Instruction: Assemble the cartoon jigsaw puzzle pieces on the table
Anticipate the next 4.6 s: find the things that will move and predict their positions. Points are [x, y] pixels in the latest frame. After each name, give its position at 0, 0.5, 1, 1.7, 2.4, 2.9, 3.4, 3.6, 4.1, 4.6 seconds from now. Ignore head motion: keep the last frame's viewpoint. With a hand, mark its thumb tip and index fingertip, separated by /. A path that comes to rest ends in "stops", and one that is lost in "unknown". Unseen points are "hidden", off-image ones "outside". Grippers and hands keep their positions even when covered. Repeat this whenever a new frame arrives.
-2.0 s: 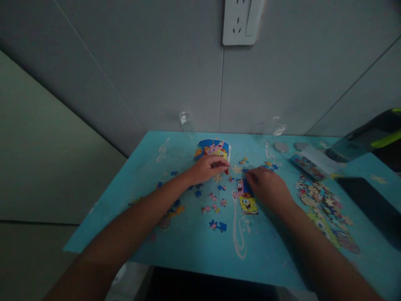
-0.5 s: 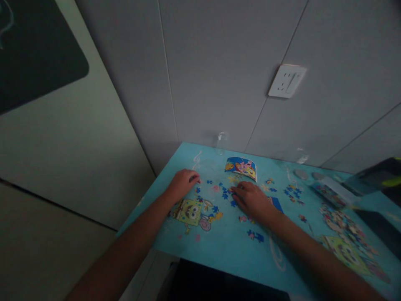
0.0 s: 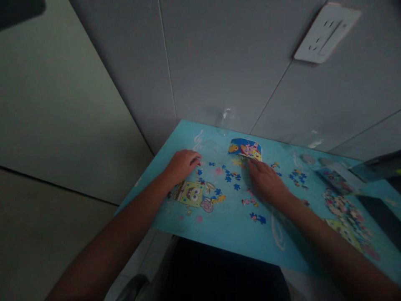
dark red jigsaw piece: [199, 164] [207, 171] [219, 180] hidden hidden hidden hidden hidden hidden hidden
left hand: [200, 161]/[202, 158] [207, 168]/[208, 163] [221, 177]/[225, 176] [245, 185]/[243, 185] [245, 210]/[241, 200] [245, 205]/[240, 201] [246, 205]/[244, 203] [247, 204]/[244, 201] [245, 190]/[244, 190] [248, 193]/[248, 191]
right hand: [253, 173]/[248, 161] [319, 183]/[321, 168] [307, 183]/[304, 173] [300, 186]/[293, 180] stops

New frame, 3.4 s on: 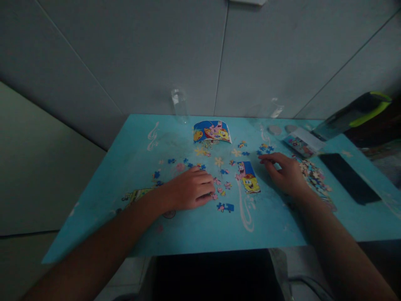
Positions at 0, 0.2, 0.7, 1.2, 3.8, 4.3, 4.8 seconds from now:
left hand: [213, 197]/[212, 195] [213, 196]/[212, 193] [210, 181]/[211, 181] [216, 183]/[216, 181] [214, 189]/[225, 193] stops

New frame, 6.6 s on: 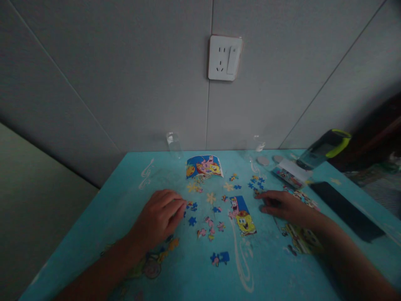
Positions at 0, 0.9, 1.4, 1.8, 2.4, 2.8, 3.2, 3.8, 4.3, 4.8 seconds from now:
pink jigsaw piece: [221, 227] [221, 227] [221, 227] [221, 227] hidden hidden hidden hidden [232, 232] [232, 232]
left hand: [184, 206]/[187, 206] [187, 207]/[186, 210] [199, 192]/[202, 190] [199, 193]/[200, 191] [217, 223]/[217, 225] [235, 236]/[232, 243] [230, 242]/[237, 236] [232, 241]/[237, 238] [228, 237]/[228, 234] [232, 241]/[228, 239]

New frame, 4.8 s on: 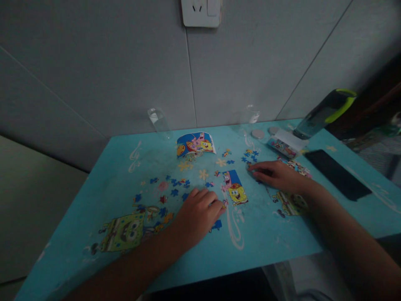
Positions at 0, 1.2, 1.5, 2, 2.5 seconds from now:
left hand: [224, 210]/[220, 209] [226, 211]/[225, 208] [227, 218]/[227, 211] [229, 228]/[235, 219] [229, 228]/[230, 223]

